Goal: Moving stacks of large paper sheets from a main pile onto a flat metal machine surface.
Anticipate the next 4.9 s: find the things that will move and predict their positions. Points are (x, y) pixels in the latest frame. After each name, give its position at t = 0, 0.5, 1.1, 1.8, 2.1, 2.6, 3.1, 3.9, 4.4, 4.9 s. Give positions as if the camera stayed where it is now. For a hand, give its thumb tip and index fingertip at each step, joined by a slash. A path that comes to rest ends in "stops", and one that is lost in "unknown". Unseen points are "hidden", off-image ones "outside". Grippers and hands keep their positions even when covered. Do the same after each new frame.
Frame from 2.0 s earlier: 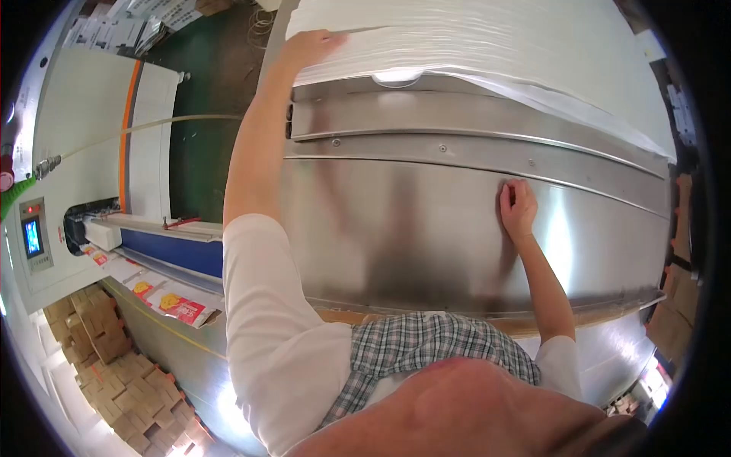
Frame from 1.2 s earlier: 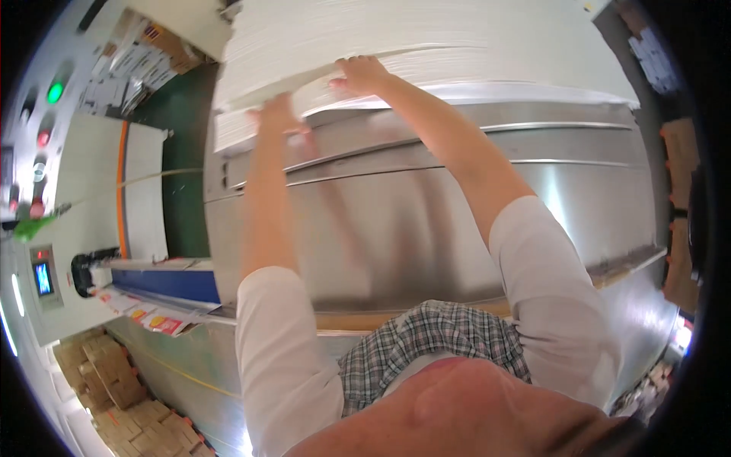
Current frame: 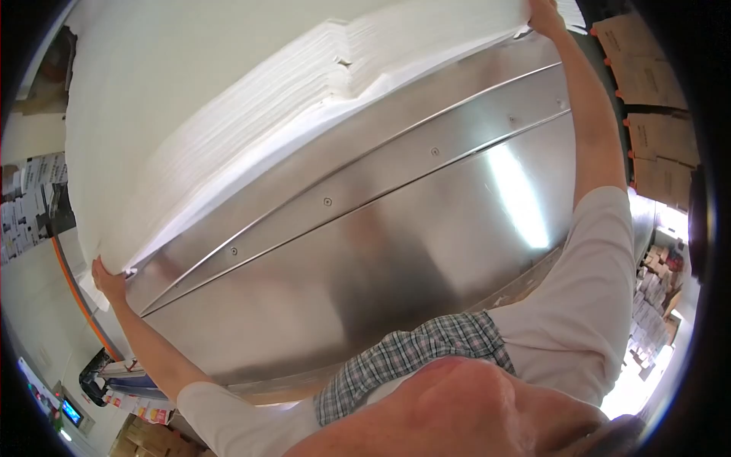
long stack of white paper sheets: (303, 91) (331, 191) (383, 322) (355, 284) (338, 277) (310, 246) (326, 215) (346, 222) (403, 170) (371, 184)
left hand: (118, 271)/(99, 255) (112, 325)/(88, 321) (203, 372)/(185, 364) (179, 326)/(182, 312) (215, 347)/(209, 339) (301, 296)/(283, 280) (189, 291)/(182, 289) (167, 271)/(155, 268) (200, 254)/(198, 261) (165, 319)/(164, 316)
right hand: (529, 21)/outside (598, 75)/(599, 53) (583, 194)/(581, 176) (595, 153)/(575, 142) (553, 119)/(547, 109) (260, 261)/(260, 249) (319, 254)/(312, 258) (352, 242)/(340, 244) (383, 216)/(372, 211) (505, 102)/(505, 91)

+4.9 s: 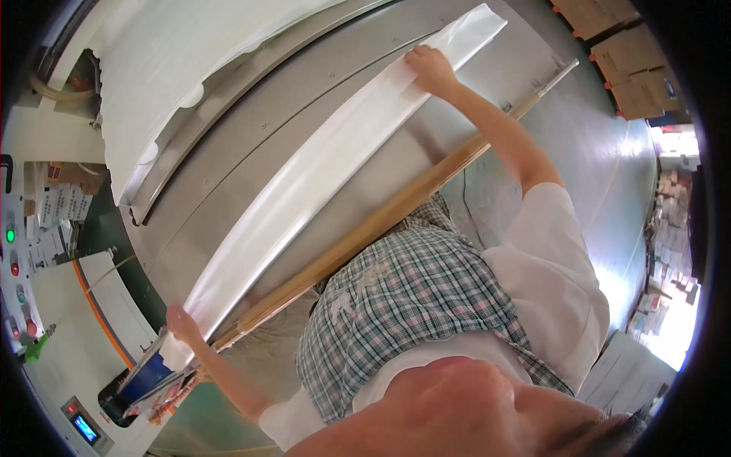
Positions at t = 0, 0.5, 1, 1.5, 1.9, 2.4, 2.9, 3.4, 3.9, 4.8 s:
long stack of white paper sheets: (320, 162) (367, 122) (383, 120) (356, 175) (325, 234) (285, 255) (247, 283) (204, 323) (103, 372) (103, 372)
left hand: (179, 304)/(178, 305) (239, 221)/(229, 229) (270, 206)/(255, 212) (284, 240)/(260, 236) (313, 241)/(293, 242) (312, 244)/(295, 245) (318, 243)/(303, 242) (282, 260)/(253, 252) (236, 266)/(218, 255) (115, 182)/(121, 175)
right hand: (418, 73)/(413, 64) (481, 41)/(477, 36) (475, 21)/(475, 16) (490, 54)/(475, 45) (473, 114)/(445, 108) (428, 145)/(408, 138) (349, 201)/(341, 189) (279, 257)/(278, 242) (258, 181)/(257, 177) (277, 162)/(277, 159)

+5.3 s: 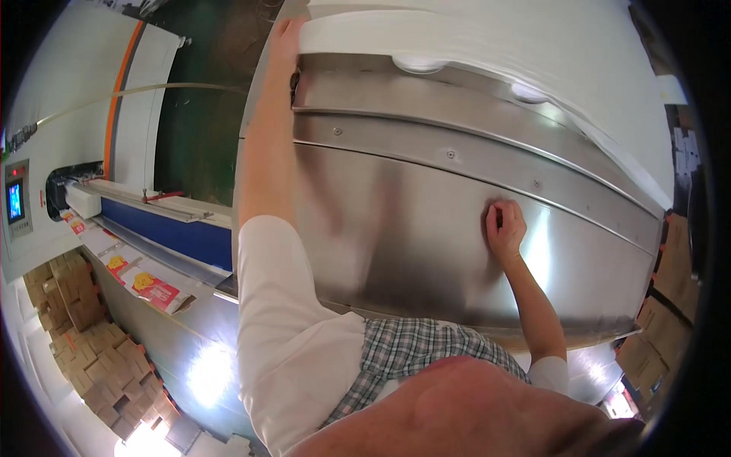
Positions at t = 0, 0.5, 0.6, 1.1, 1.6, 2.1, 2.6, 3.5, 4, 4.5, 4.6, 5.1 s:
long stack of white paper sheets: (491, 46) (515, 64) (521, 68) (523, 84) (556, 108) (565, 123) (600, 161) (512, 317) (526, 277) (557, 294) (557, 294) (552, 256)
left hand: (299, 15)/(306, 18) (436, 69)/(425, 22) (428, 78)/(424, 27) (388, 83)/(384, 30) (298, 99)/(294, 45) (256, 103)/(258, 57) (220, 73)/(202, 37) (251, 272)/(246, 247) (259, 215)/(273, 194) (496, 309)/(509, 300) (528, 319)/(541, 313) (533, 267)/(536, 254)
right hand: (494, 208)/(497, 207) (489, 203)/(492, 203) (491, 178)/(494, 176) (500, 58)/(509, 57) (621, 166)/(623, 135) (648, 195)/(654, 172) (672, 213)/(681, 202) (612, 315)/(618, 301) (632, 288)/(626, 269) (619, 265)/(625, 251) (589, 277)/(593, 266) (547, 233)/(549, 227)

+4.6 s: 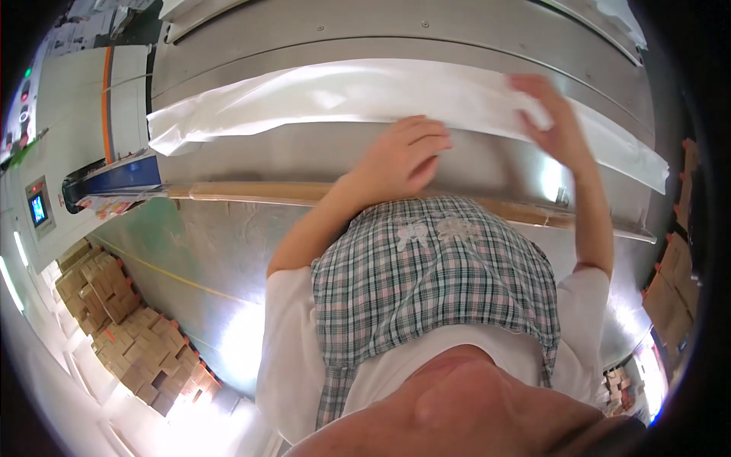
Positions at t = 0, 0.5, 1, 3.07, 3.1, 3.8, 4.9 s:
long stack of white paper sheets: (423, 94) (411, 63) (391, 55) (561, 83) (547, 80) (453, 108) (231, 133)
left hand: (426, 158)/(439, 144) (416, 96)/(411, 79) (248, 84)/(233, 73) (393, 54)/(372, 49) (391, 55)/(371, 51) (363, 90)/(340, 72) (400, 130)/(384, 109)
right hand: (535, 113)/(525, 87) (432, 61)/(423, 50) (461, 78)/(456, 68) (656, 123)/(656, 117) (651, 115)/(650, 109) (627, 144)/(622, 131) (400, 107)/(391, 90)

